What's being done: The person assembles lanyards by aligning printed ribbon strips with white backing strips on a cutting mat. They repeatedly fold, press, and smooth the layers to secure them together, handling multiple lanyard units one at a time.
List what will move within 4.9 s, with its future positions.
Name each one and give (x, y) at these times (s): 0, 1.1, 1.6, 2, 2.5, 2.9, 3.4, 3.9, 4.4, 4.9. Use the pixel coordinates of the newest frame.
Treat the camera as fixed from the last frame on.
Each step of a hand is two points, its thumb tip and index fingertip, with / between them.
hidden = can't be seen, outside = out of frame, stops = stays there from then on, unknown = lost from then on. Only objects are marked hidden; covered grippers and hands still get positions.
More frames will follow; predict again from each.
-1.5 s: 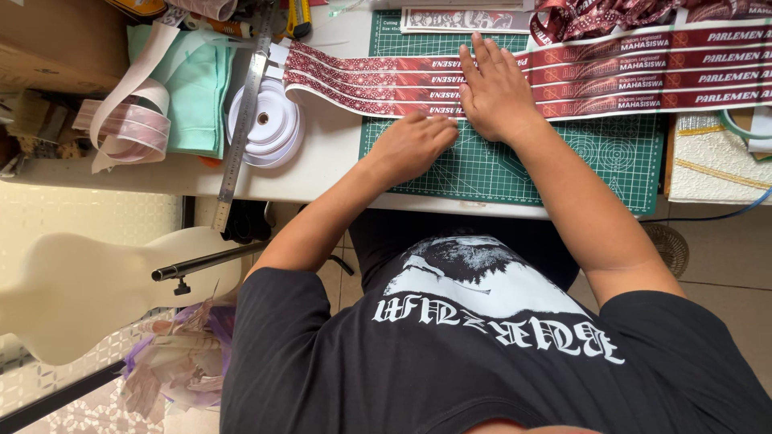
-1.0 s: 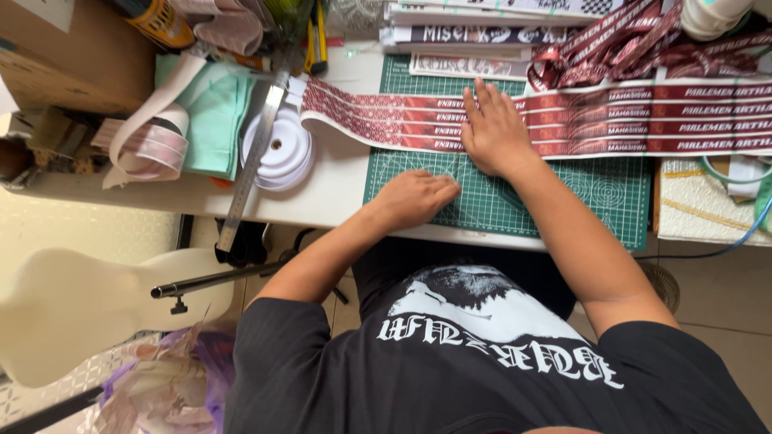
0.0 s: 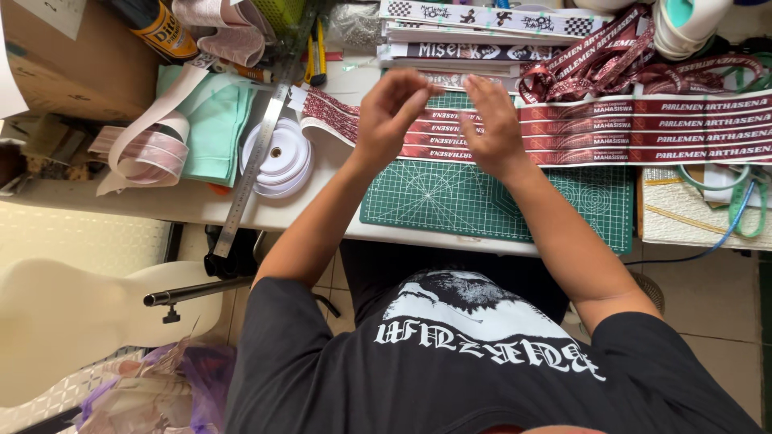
thin strip of clear tape: (449, 88) (471, 98) (413, 51) hidden hidden hidden hidden hidden hidden hidden
left hand: (424, 101)/(424, 93) (468, 113)/(469, 99) (419, 77)/(418, 70) (278, 42)/(281, 38) (278, 47)/(280, 45) (279, 45)/(281, 45) (445, 119)/(447, 103) outside outside (468, 172)/(458, 126)
right hand: (460, 119)/(465, 85) (482, 101)/(482, 86) (472, 119)/(461, 81) (476, 105)/(467, 86) (481, 100)/(473, 83) (482, 102)/(476, 88) (530, 84)/(532, 66) (522, 87)/(522, 72) (526, 91)/(525, 75) (534, 85)/(530, 73)

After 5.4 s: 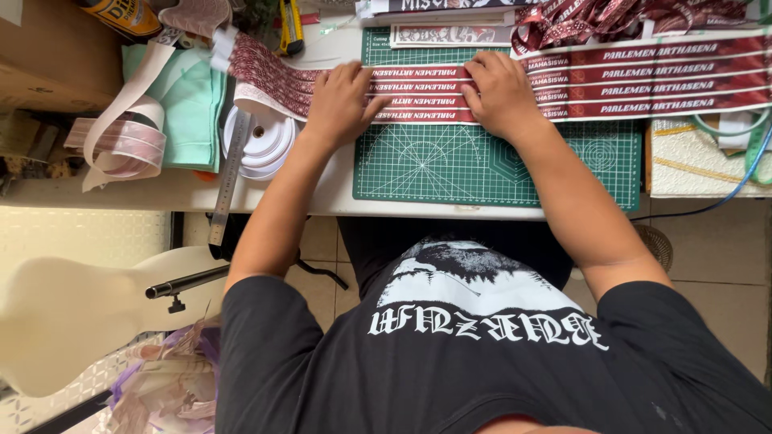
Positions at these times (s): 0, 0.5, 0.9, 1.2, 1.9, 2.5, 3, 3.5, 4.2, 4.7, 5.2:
thin strip of clear tape: hidden (463, 76) (457, 81) (463, 102) (457, 145) (461, 178) (469, 47) (478, 52) (433, 36) hidden hidden
left hand: (389, 99)/(370, 63) (457, 63)/(456, 62) (453, 79)/(449, 74) (450, 127)/(452, 117) (445, 177)/(449, 175) (445, 187)/(457, 180) (457, 47)/(461, 38) (467, 63)/(473, 50) (421, 44)/(423, 40) outside/(263, 2) (366, 24)/(373, 28)
right hand: (465, 87)/(469, 67) (464, 86)/(467, 62) (463, 84)/(464, 59) (463, 87)/(464, 63) (461, 86)/(463, 61) (460, 81)/(462, 58) (480, 56)/(472, 44) (490, 54)/(479, 53) (451, 72)/(441, 47) (474, 54)/(464, 37) (504, 35)/(495, 23)

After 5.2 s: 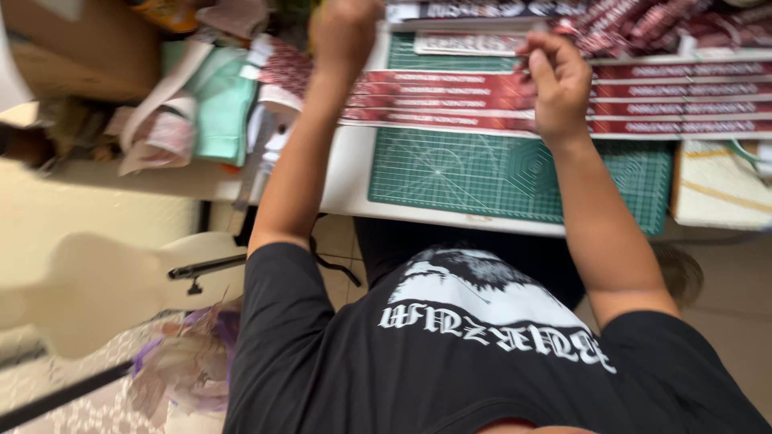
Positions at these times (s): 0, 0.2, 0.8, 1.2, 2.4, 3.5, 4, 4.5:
sheet of maroon printed lanyard ribbons on white backing: (555, 102) (557, 103) (456, 101) (458, 103) (433, 107) stops
thin strip of clear tape: hidden hidden hidden hidden (482, 89) (472, 187) (482, 79) (504, 77)
left hand: (400, 32)/(406, 35) (482, 119)/(480, 75) (417, 130)/(406, 82) (457, 129)/(454, 77) (480, 80)/(475, 76) (466, 208)/(470, 203) (467, 87)/(465, 76) (498, 106)/(497, 87)
right hand: (538, 53)/(530, 40) (584, 39)/(578, 24) (533, 71)/(524, 53) (522, 86)/(527, 66) (482, 110)/(489, 75) (472, 113)/(482, 73) (495, 86)/(485, 71) (515, 75)/(506, 77)

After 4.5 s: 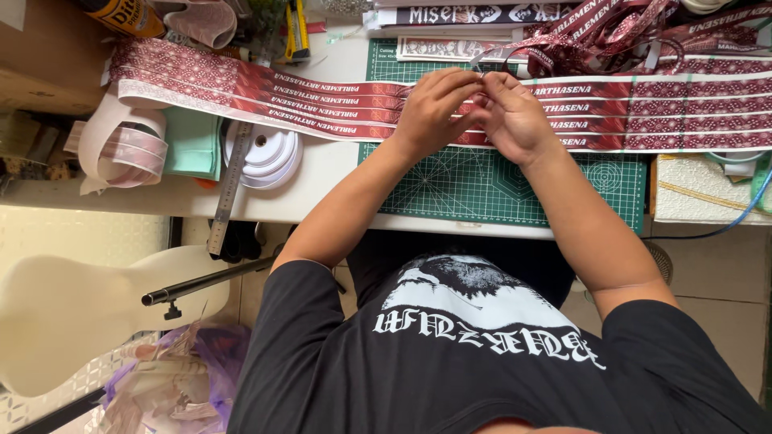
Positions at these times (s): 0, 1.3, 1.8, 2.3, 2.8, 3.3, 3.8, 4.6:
sheet of maroon printed lanyard ribbons on white backing: (416, 113) (416, 113) (416, 113) (416, 113) (392, 109) (374, 113) stops
left hand: (477, 108)/(475, 89) (458, 74)/(460, 64) unknown
right hand: (493, 76)/(484, 79) (469, 91)/(466, 64) (488, 65)/(491, 46) (506, 48)/(507, 34) (520, 56)/(510, 42) (447, 127)/(460, 81) (459, 118)/(463, 83) (458, 150)/(454, 102)

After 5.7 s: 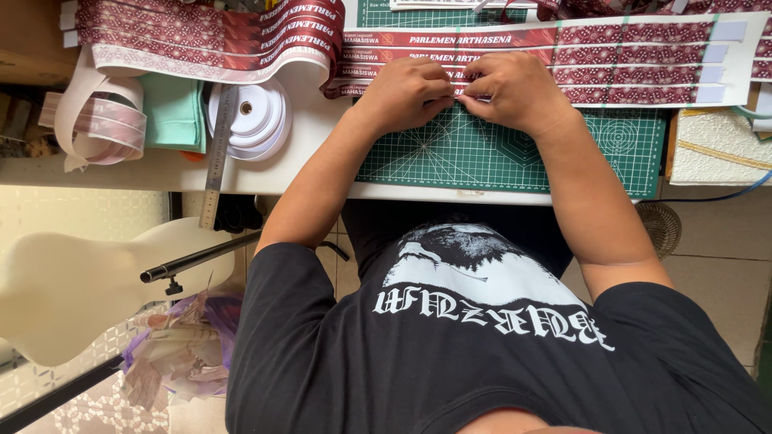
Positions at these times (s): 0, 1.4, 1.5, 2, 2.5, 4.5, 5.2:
sheet of maroon printed lanyard ribbons on white backing: (374, 64) (367, 74) (371, 74) (350, 70) (350, 70) (350, 70) (330, 76)
thin strip of clear tape: (457, 94) outside outside outside outside hidden hidden
left hand: (451, 106)/(449, 93) outside outside outside outside outside (407, 94)/(388, 35)
right hand: (461, 98)/(469, 91) (464, 74)/(472, 28) (465, 73)/(474, 28) outside outside outside (510, 7)/outside

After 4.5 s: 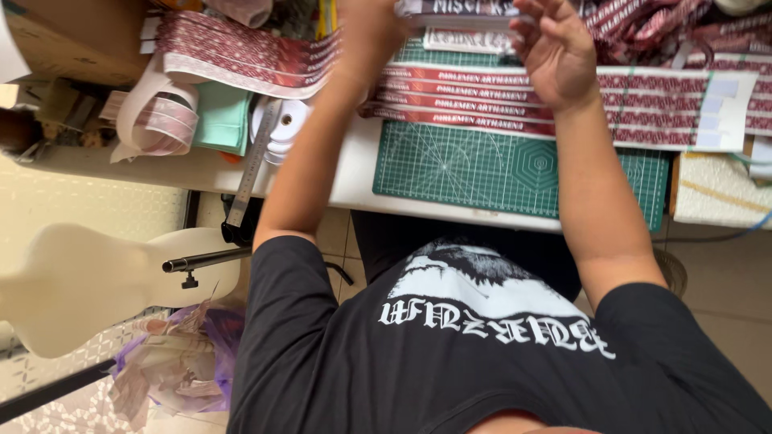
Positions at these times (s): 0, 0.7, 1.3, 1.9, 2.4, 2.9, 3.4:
sheet of maroon printed lanyard ribbons on white backing: (398, 93) (390, 101) (388, 97) (380, 97) stops
thin strip of clear tape: hidden hidden (493, 104) (487, 89) (479, 128) (475, 171) (481, 88)
left hand: (430, 41)/(443, 23) (433, 127)/(420, 73) (490, 91)/(493, 71) (482, 81)/(478, 82) (461, 147)/(469, 142) (459, 189)/(461, 188) (466, 96)/(470, 89)
right hand: (547, 19)/outside (536, 59)/(528, 46) (495, 100)/(506, 70) (485, 112)/(492, 78) (485, 112)/(482, 79) (484, 109)/(482, 78) (505, 79)/(500, 61)

